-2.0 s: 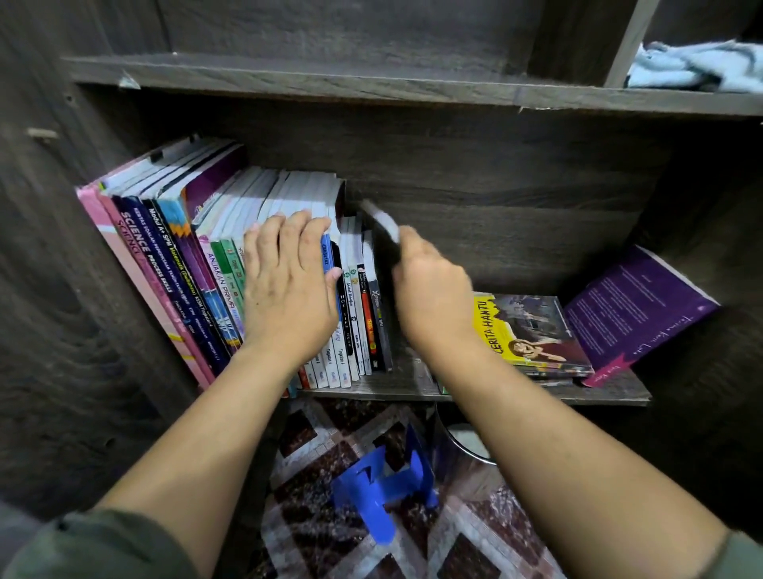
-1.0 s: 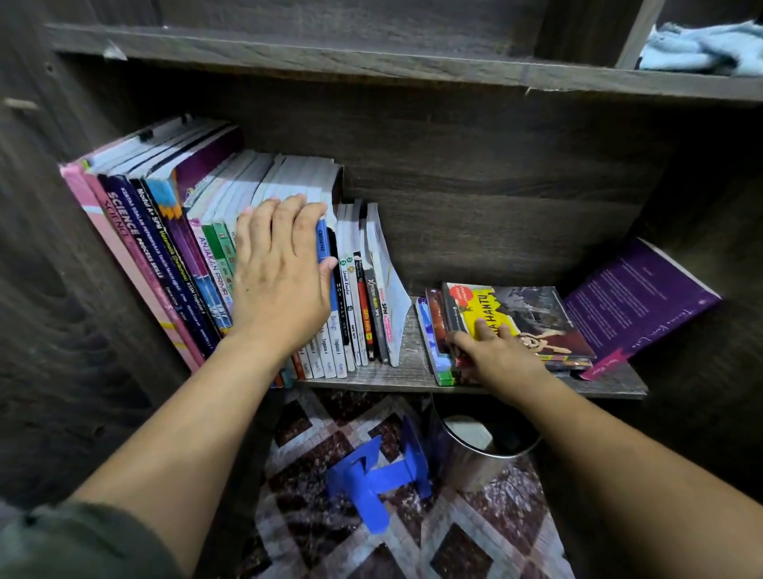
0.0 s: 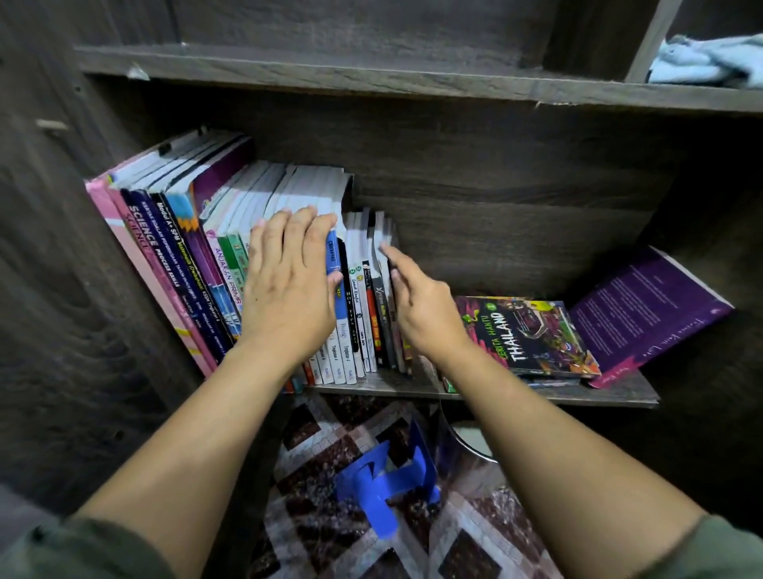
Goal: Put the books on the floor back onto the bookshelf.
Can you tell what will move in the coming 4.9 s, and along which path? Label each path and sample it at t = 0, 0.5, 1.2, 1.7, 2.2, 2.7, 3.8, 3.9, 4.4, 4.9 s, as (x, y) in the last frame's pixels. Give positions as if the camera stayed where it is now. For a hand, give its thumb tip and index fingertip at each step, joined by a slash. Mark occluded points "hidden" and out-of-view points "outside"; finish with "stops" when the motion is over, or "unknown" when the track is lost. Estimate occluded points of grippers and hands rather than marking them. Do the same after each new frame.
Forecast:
dark Thailand book: (525, 337) (523, 335) (430, 265) (414, 306) stops
colorful cartoon comic book: hidden hidden (523, 329) (503, 330) (507, 335) (425, 293) (420, 300) stops
green-spined book: (452, 375) (452, 375) (452, 375) (452, 375) (452, 375) hidden (463, 297) (434, 293) (423, 308) (418, 299)
blue Bahasa Melayu book: hidden hidden hidden hidden hidden (524, 336) (477, 300) (446, 300) (433, 304) (429, 299)
right hand: (396, 270)/(387, 236) (475, 382)/(472, 339) (424, 269)/(427, 248) (464, 402)/(458, 333) (490, 351)/(480, 337) (406, 308)/(408, 271) (484, 259)/(487, 247) (447, 266)/(450, 252) (400, 364)/(425, 305) (401, 341)/(424, 287)

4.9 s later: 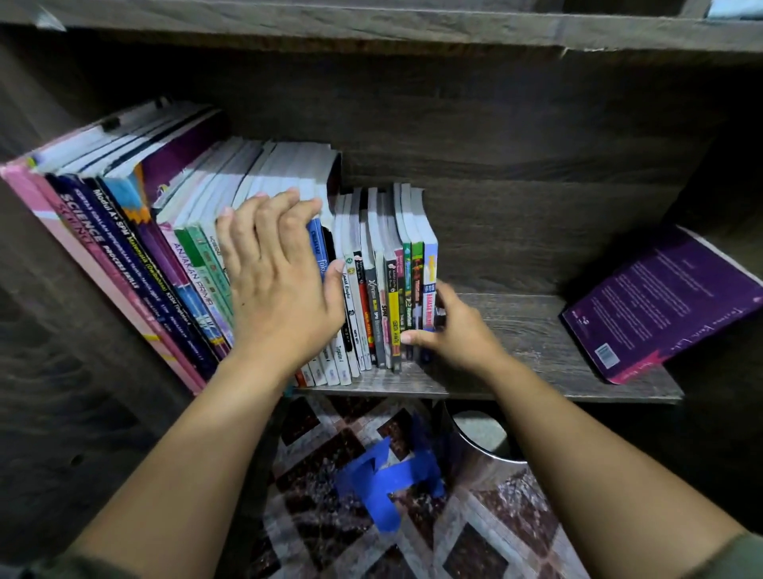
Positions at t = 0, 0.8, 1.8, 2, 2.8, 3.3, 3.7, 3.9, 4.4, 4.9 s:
thin white paperback: (384, 304) (384, 304) (376, 248) (375, 235) (346, 262) (306, 291) (349, 291) (365, 244) (354, 265) (353, 330)
yellow Cerita Hantu book: (395, 308) (395, 308) (390, 260) (389, 249) (380, 312) (323, 351) (366, 357) (385, 295) (368, 309) (364, 322)
blue Bahasa Melayu book: (429, 293) (432, 300) (432, 300) (432, 300) (432, 300) (437, 297) (441, 295) (459, 291) (468, 294) (434, 299)
white-spined illustrated book: (355, 313) (355, 313) hidden hidden hidden hidden (400, 280) (416, 281) (399, 291) (371, 305)
left hand: (333, 260)/(299, 206) (336, 277)/(304, 199) (398, 296)/(387, 281) (412, 312)/(400, 313) (375, 328)/(371, 229) (315, 352)/(326, 266) (356, 346)/(371, 263) (375, 296)/(383, 216) (388, 350)/(367, 240) (349, 334)/(335, 247)
right hand: (400, 339)/(424, 276) (400, 305)/(384, 220) (434, 289)/(414, 219) (433, 287)/(414, 217) (388, 296)/(377, 221) (362, 291)/(354, 240) (389, 281)/(408, 232) (407, 282)/(424, 228) (411, 305)/(446, 192) (396, 363)/(417, 301)

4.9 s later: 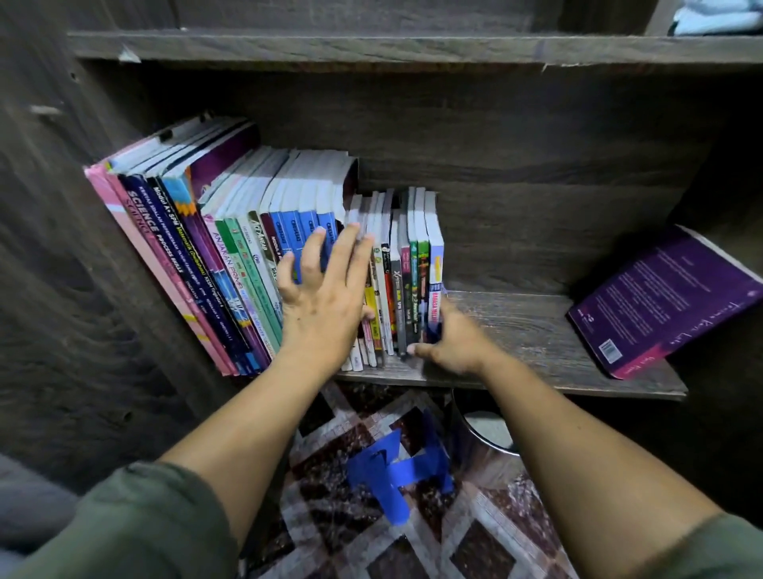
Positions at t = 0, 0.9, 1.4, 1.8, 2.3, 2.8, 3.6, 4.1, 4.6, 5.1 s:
yellow Cerita Hantu book: (374, 308) hidden hidden (376, 292) stops
colorful cartoon comic book: (415, 293) (414, 265) (414, 241) (419, 242) (407, 283) (356, 290) (347, 290) (366, 294) (369, 250) (389, 276)
green-spined book: (423, 290) (427, 283) (420, 249) (427, 248) (419, 300) (376, 293) (364, 290) (386, 298) (385, 262) (398, 281)
blue Bahasa Melayu book: (436, 286) (450, 283) (450, 283) (450, 283) (468, 289) (420, 304) (420, 298) (464, 282) (492, 277) (501, 277)
white-spined illustrated book: (383, 298) hidden hidden hidden hidden hidden hidden (416, 283) (434, 280) (433, 281)
left hand: (361, 321)/(350, 241) (420, 280)/(420, 223) (430, 292)/(418, 271) (419, 296)/(417, 209) (400, 335)/(396, 243) (355, 343)/(354, 259) (354, 344)/(347, 263) (370, 344)/(370, 262) (370, 269)/(365, 205) (400, 275)/(388, 216)
right hand: (405, 351)/(426, 296) (458, 262)/(435, 217) (463, 263)/(429, 217) (459, 285)/(460, 233) (462, 346)/(471, 287) (412, 290)/(403, 226) (387, 288)/(375, 229) (409, 257)/(425, 241) (453, 264)/(461, 244) (447, 258)/(457, 239)

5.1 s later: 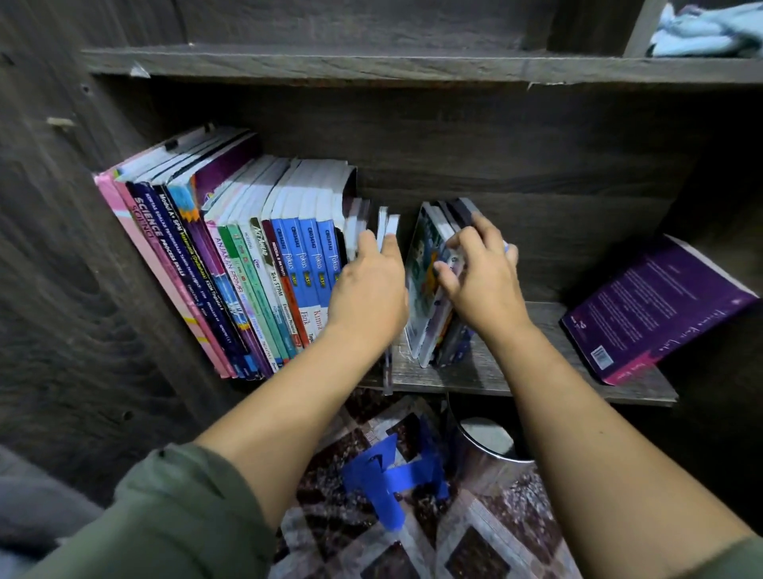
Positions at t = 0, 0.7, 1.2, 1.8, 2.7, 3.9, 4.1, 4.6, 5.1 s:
dark gray paperback: hidden hidden (424, 305) (412, 301) (412, 308) hidden hidden (449, 284) (455, 293)
yellow Cerita Hantu book: (368, 296) (368, 296) (368, 296) hidden hidden (361, 358) (363, 355) (409, 307) (410, 303)
dark Thailand book: hidden hidden (432, 301) (419, 293) (420, 296) hidden hidden (466, 273) (473, 276)
colorful cartoon comic book: (383, 281) (376, 282) (372, 299) (372, 299) (372, 299) hidden hidden hidden hidden
green-spined book: (392, 286) (386, 289) (382, 298) (382, 298) (382, 298) hidden hidden hidden hidden
blue Bahasa Melayu book: (480, 281) (454, 283) (438, 286) (426, 278) (426, 290) (433, 283) (433, 284) (487, 261) (492, 264)
book with red and black spine: hidden hidden (413, 305) (399, 297) (400, 303) stops
white-spined illustrated book: (427, 286) (414, 287) (402, 306) (393, 301) (392, 304) hidden hidden hidden hidden
left hand: (394, 280)/(383, 224) (373, 320)/(379, 226) (354, 313)/(333, 226) (363, 301)/(348, 244) (368, 288)/(354, 281) (376, 315)/(375, 238) (381, 315)/(385, 233) (411, 280)/(406, 206) (414, 330)/(404, 229)
right hand: (440, 264)/(451, 246) (424, 278)/(454, 196) (389, 359)/(431, 302) (381, 321)/(429, 270) (393, 305)/(405, 226) (400, 280)/(391, 243) (398, 285)/(405, 258) (461, 281)/(472, 234) (459, 282)/(516, 216)

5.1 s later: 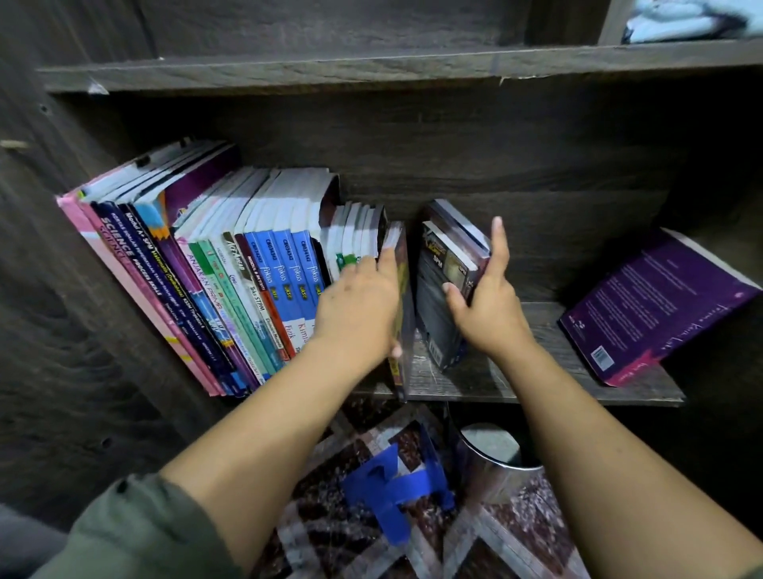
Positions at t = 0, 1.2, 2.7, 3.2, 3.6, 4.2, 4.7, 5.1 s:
dark gray paperback: (445, 298) (403, 307) hidden hidden hidden hidden (438, 311) (423, 300)
yellow Cerita Hantu book: (399, 310) (395, 308) hidden hidden hidden hidden (432, 315) (416, 306)
dark Thailand book: (461, 281) (412, 304) (400, 272) (350, 333) (340, 342) (375, 286) (373, 306) (370, 316)
blue Bahasa Melayu book: (476, 269) (423, 296) (416, 277) (365, 341) (352, 350) (387, 298) (385, 312) (375, 307)
book with red and black spine: (377, 316) (377, 316) hidden hidden hidden hidden (427, 318) (406, 309)
white-spined illustrated book: hidden hidden hidden hidden (387, 303) (427, 288) (414, 297) (395, 309)
left hand: (403, 339)/(387, 235) (368, 304)/(358, 250) (408, 309)/(403, 226) (344, 359)/(347, 268) (328, 361)/(333, 273) (369, 294)/(368, 214) (395, 315)/(366, 236) (359, 304)/(354, 255)
right hand: (448, 287)/(502, 216) (418, 344)/(423, 290) (465, 348)/(474, 319) (391, 268)/(369, 227) (372, 266)/(382, 248) (444, 274)/(457, 251) (418, 288)/(447, 206) (391, 380)/(419, 285)

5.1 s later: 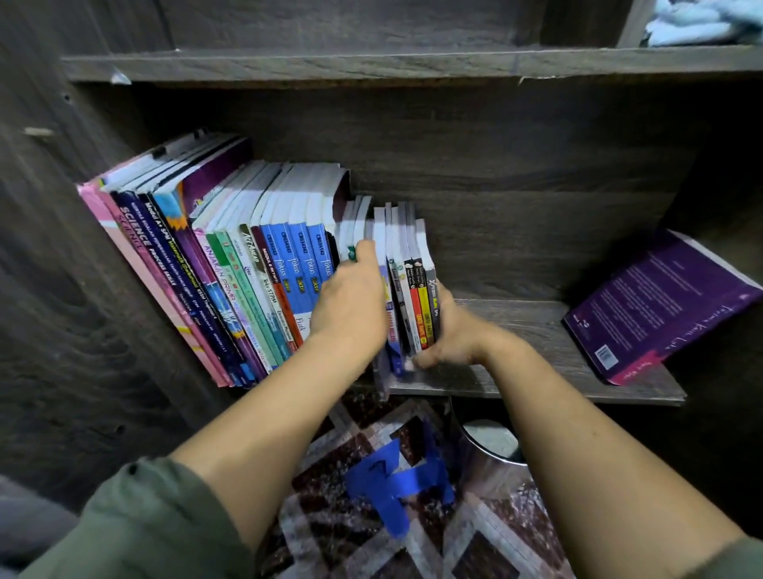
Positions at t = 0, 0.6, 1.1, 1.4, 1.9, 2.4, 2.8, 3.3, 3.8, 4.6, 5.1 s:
dark gray paperback: (432, 296) (423, 292) (465, 292) (481, 290) (445, 300) (431, 300) (428, 293) (429, 290) (430, 295) (429, 313) (429, 313)
yellow Cerita Hantu book: (424, 302) (414, 300) hidden hidden hidden (407, 302) stops
dark Thailand book: (379, 310) (324, 424) (406, 405) (437, 300) (432, 315) (414, 300) stops
blue Bahasa Melayu book: (392, 310) (392, 310) (392, 310) (392, 310) (392, 310) (392, 310) (392, 310) (392, 310) (392, 310) (392, 310) (374, 278)
book with red and black spine: (416, 304) (405, 301) hidden hidden hidden (398, 303) stops
left hand: (371, 298)/(366, 250) (334, 347)/(332, 328) (390, 329)/(385, 312) (419, 279)/(414, 244) (415, 308)/(414, 231) (346, 290)/(297, 209) (348, 287)/(299, 210) (357, 272)/(310, 212) (361, 290)/(317, 218) (382, 292)/(364, 269) (372, 321)/(358, 237)
right hand: (400, 373)/(428, 281) (398, 337)/(427, 252) (482, 277)/(491, 252) (491, 274)/(497, 233) (447, 318)/(441, 289) (388, 331)/(428, 265) (375, 329)/(431, 273) (388, 341)/(431, 279) (398, 346)/(437, 291) (389, 292)/(398, 218) (385, 281)/(397, 223)

